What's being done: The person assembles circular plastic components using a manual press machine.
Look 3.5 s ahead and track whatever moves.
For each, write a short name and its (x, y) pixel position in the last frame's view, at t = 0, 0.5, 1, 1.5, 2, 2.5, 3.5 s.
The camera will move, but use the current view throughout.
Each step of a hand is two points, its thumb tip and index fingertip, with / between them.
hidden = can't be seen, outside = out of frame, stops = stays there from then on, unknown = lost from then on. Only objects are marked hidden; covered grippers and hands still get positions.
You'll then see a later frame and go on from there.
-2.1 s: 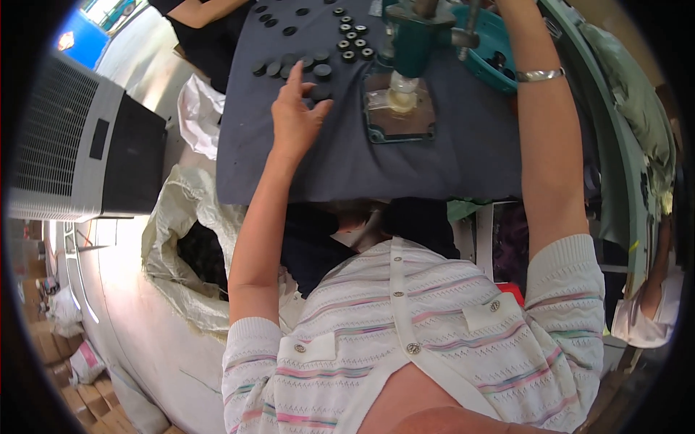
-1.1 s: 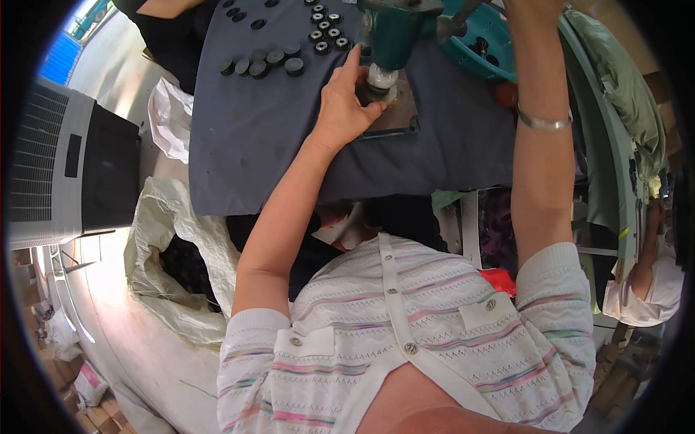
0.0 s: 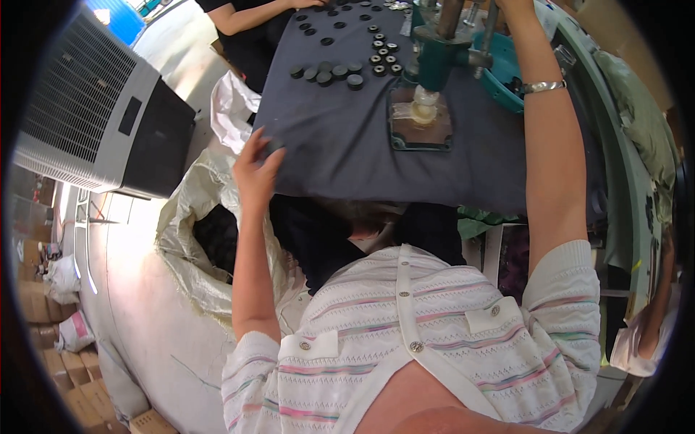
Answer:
metal press lever with red grip: (491, 22) (486, 25) (493, 27) (488, 36) (485, 40) (486, 43) (509, 64)
black plastic disc: (296, 73) (296, 73) (294, 70) (350, 96) (419, 108) stops
left hand: (281, 152)/(261, 130) (290, 92)/(270, 70) (298, 81)/(278, 57) (347, 108)/(331, 71) (419, 119)/(411, 75) (421, 120)/(408, 77) (426, 127)/(409, 80)
right hand: outside outside outside outside outside outside (576, 74)/(560, 56)

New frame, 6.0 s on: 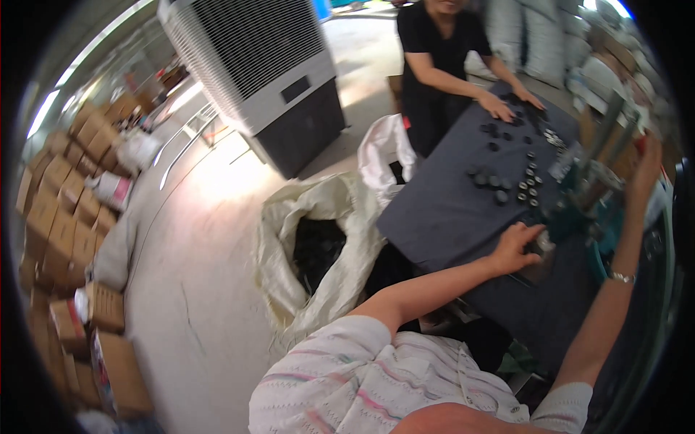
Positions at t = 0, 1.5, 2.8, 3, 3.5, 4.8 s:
metal press lever with red grip: (619, 187) (621, 178) (594, 199) (603, 219) (597, 255) (606, 196)
black plastic disc: (538, 247) (533, 241) (520, 235) (527, 244) (526, 245) hidden
left hand: (533, 259)/(541, 224) (528, 254)/(536, 220) (519, 245)/(525, 213) (525, 253)/(534, 219) (526, 253)/(534, 215) (441, 180)/(441, 151)
right hand: (647, 137)/(645, 128) (638, 126)/(634, 119) (631, 102)/(624, 104) (659, 144)/(650, 142) (608, 322)/(602, 308) (642, 113)/(633, 111)

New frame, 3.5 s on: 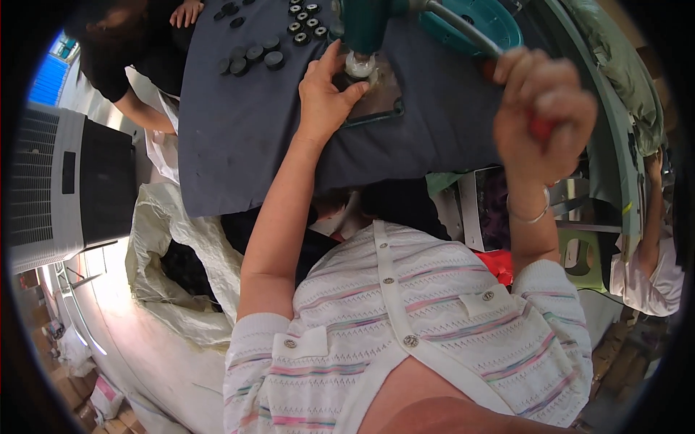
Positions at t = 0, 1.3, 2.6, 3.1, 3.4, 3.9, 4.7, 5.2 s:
metal press lever with red grip: (472, 33) outside outside outside outside outside (497, 10) outside
black plastic disc: (224, 67) (224, 67) (238, 64) (292, 77) (354, 79) (354, 76) (359, 72) (170, 224)
left hand: (364, 86)/(339, 42) (213, 101)/(189, 77) (243, 69)/(223, 52) (294, 88)/(265, 47) (354, 89)/(334, 38) (364, 84)/(336, 38) (364, 84)/(334, 36) (180, 212)/(157, 201)

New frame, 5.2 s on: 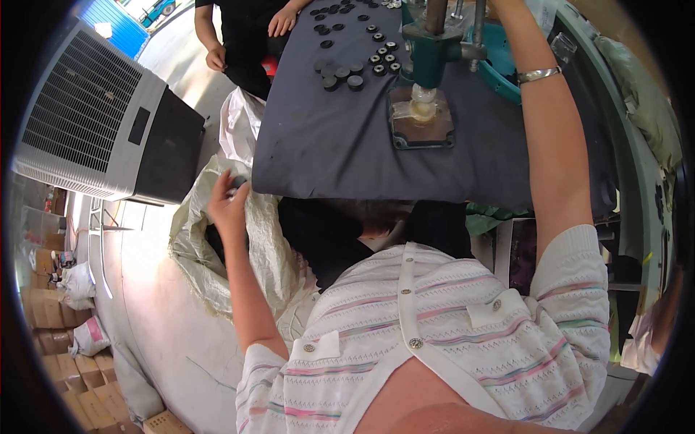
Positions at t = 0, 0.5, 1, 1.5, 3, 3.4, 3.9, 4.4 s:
metal press lever with red grip: (480, 20) (454, 1) outside outside hidden (500, 85) (483, 31) (478, 26)
black plastic disc: (321, 66) (321, 72) (321, 76) (310, 83) (422, 106) (421, 107) (286, 140) hidden
left hand: (246, 183)/(228, 167) (337, 87)/(313, 69) (324, 87)/(304, 66) (314, 91)/(294, 73) (427, 116)/(402, 64) (428, 120)/(405, 67) (292, 145)/(269, 122) (319, 94)/(300, 72)
right hand: outside outside outside outside (585, 18)/(562, 11) (534, 162)/(523, 143) outside outside

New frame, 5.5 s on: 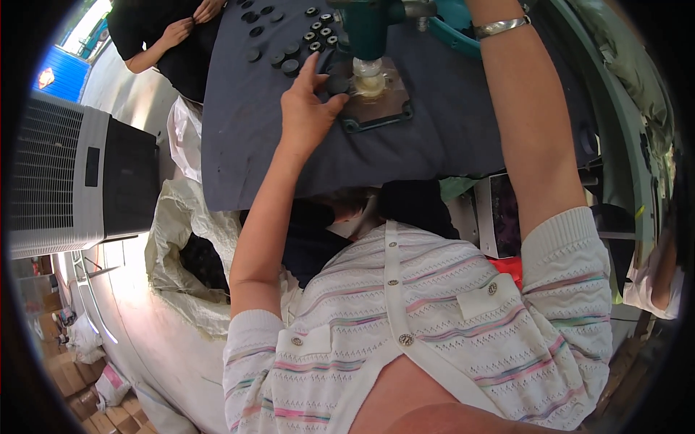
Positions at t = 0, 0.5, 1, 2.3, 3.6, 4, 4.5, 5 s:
metal press lever with red grip: hidden hidden hidden (483, 64) outside outside outside (434, 8)
black plastic disc: (338, 85) (365, 85) (369, 86) (376, 76) (209, 245) hidden hidden hidden
black plastic disc: (290, 67) (290, 67) (290, 67) (290, 67) (290, 67) (290, 67) (291, 67) (305, 78)
left hand: (340, 96)/(314, 54) (369, 89)/(342, 43) (374, 90)/(341, 45) (385, 95)/(352, 49) (216, 242)/(206, 239) (234, 138)/(222, 124) (301, 75)/(277, 58) (314, 87)/(287, 57)

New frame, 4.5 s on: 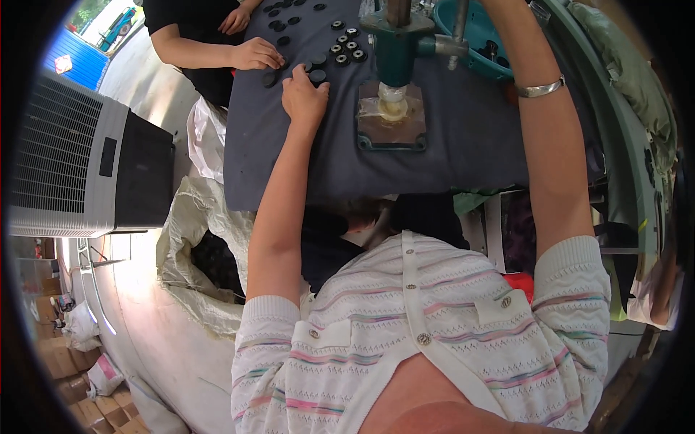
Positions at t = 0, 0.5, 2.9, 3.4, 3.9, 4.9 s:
metal press lever with red grip: (462, 20) (457, 30) (471, 9) (465, 2) outside (456, 27)
black plastic disc: (317, 77) (333, 88) (290, 145) hidden hidden hidden
black plastic disc: (268, 79) (268, 79) (268, 79) (268, 79) (263, 85) (376, 106)
left hand: (325, 86)/(303, 67) (339, 97)/(314, 67) (300, 149)/(274, 123) (245, 130)/(221, 111) (272, 93)/(253, 70) (379, 117)/(365, 72)

